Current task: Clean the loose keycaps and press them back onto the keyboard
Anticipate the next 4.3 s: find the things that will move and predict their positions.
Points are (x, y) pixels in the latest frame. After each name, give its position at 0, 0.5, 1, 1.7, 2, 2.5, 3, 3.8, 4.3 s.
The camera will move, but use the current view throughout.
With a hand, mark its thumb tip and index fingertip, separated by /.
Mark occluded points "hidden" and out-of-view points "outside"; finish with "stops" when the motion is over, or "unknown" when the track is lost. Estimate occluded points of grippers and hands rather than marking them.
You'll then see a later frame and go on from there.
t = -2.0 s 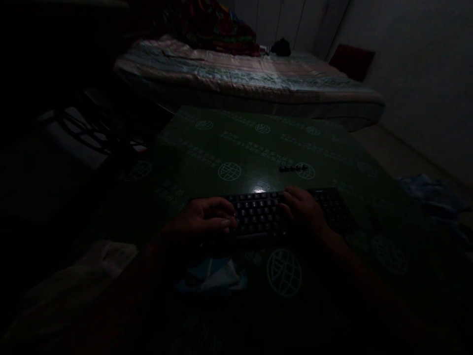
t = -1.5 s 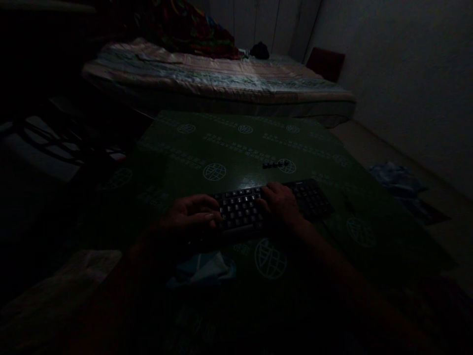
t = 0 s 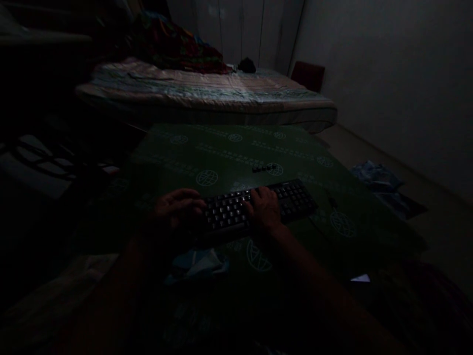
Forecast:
blue and white cloth: (197, 265) (197, 265) (197, 265) (197, 265) (197, 265) (197, 265) (186, 275) (196, 210) (207, 212)
black keycap: (254, 171) (254, 171) (253, 173) (228, 183) (199, 197) (193, 200) (198, 202) hidden hidden
left hand: (196, 202)/(195, 195) (189, 180)/(187, 177) (192, 193)/(192, 190) (199, 200)/(202, 196) (197, 203)/(202, 200) (193, 206)/(200, 202) (191, 206)/(199, 200) (200, 214)/(203, 211) (204, 214)/(208, 214)
right hand: (244, 203)/(250, 196) (245, 202)/(249, 197) (257, 173)/(256, 172) (230, 182)/(229, 183) (203, 201)/(200, 201) (200, 206)/(195, 201) (197, 277)/(194, 281) (204, 216)/(195, 209) (209, 209)/(205, 210)

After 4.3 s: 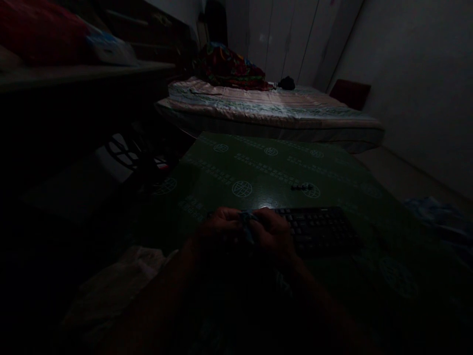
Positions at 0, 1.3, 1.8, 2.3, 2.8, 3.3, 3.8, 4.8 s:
blue and white cloth: (248, 225) (253, 217) (254, 217) (257, 217) (259, 228) (258, 225) (258, 229) (253, 230)
left hand: (246, 226)/(248, 226) (251, 215)/(252, 214) (254, 215)/(254, 213) (254, 219)/(258, 215) (257, 223)/(261, 217) (258, 218)/(256, 215) (253, 219)/(250, 216) (256, 217)/(255, 216)
right hand: (251, 222)/(247, 222) (256, 217)/(251, 212) (256, 217)/(251, 213) (258, 215)/(253, 216) (258, 214)/(258, 219) (260, 215)/(255, 218) (257, 219)/(252, 217) (256, 216)/(256, 220)

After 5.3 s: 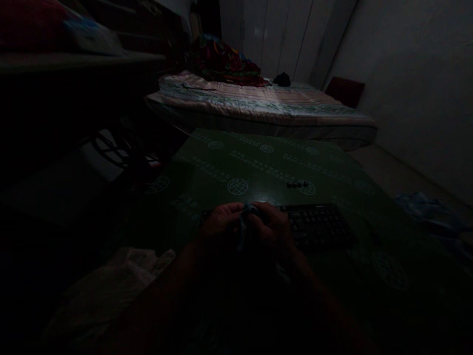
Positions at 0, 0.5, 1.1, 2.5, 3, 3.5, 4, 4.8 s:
blue and white cloth: (245, 224) (252, 220) (249, 220) (225, 288) (232, 291) stops
black keycap: hidden (247, 213) hidden (243, 211) (248, 216) (264, 212) (292, 202) hidden
left hand: (251, 215)/(250, 213) (249, 214)/(249, 214) (248, 215)/(248, 214) (243, 211)/(243, 211) (249, 217)/(248, 217) (255, 223)/(256, 219) (254, 226)/(257, 222) (255, 227)/(258, 222)
right hand: (251, 218)/(248, 211) (256, 211)/(253, 209) (251, 220)/(246, 216) (240, 258)/(243, 253) (252, 224)/(243, 220) (269, 220)/(263, 220) (294, 208)/(291, 210) (293, 209)/(290, 212)

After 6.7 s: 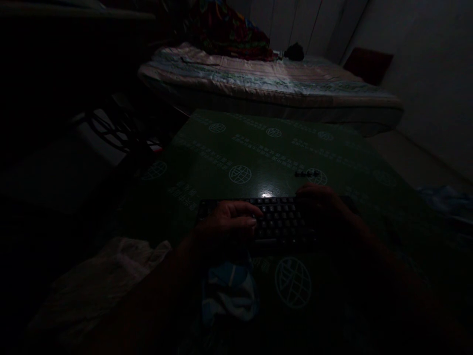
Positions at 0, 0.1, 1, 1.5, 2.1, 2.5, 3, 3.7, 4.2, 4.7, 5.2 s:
right hand: (301, 201)/(298, 203) (300, 201)/(298, 203) (300, 202)/(297, 205) (300, 202)/(296, 204) (300, 202)/(297, 206) (300, 203)/(297, 206) (295, 210)/(293, 208) (296, 209)/(293, 204) (291, 206)/(294, 202) (283, 199)/(292, 197) (262, 233)/(270, 221)

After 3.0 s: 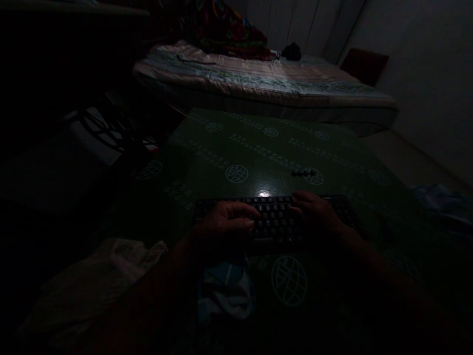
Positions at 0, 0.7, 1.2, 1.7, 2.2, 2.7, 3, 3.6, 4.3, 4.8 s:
left hand: (254, 225)/(258, 218) (253, 224)/(257, 217) (254, 222)/(255, 212) (254, 217)/(257, 208) (256, 218)/(256, 208) (254, 216)/(255, 206) (254, 218)/(255, 206) (250, 216)/(252, 208) (245, 217)/(249, 209) (244, 216)/(248, 209)
right hand: (291, 209)/(289, 208) (292, 209)/(289, 203) (287, 205)/(290, 202) (279, 198)/(289, 196) (258, 232)/(266, 221) (220, 303)/(234, 280) (222, 299)/(234, 283) (220, 298)/(230, 284) (294, 216)/(288, 214) (297, 173)/(292, 170)

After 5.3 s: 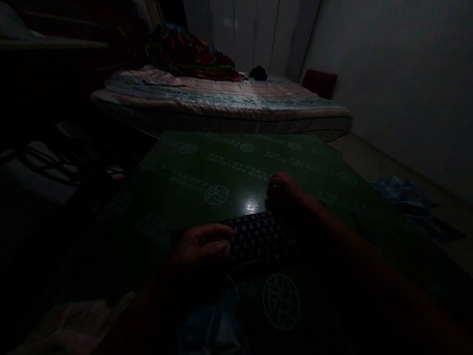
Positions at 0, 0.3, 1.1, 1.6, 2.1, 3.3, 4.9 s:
left hand: (228, 246)/(231, 235) (234, 244)/(232, 231) (233, 247)/(233, 236) (234, 250)/(236, 239) (230, 247)/(234, 238) (232, 252)/(236, 242) (235, 254)/(238, 244)

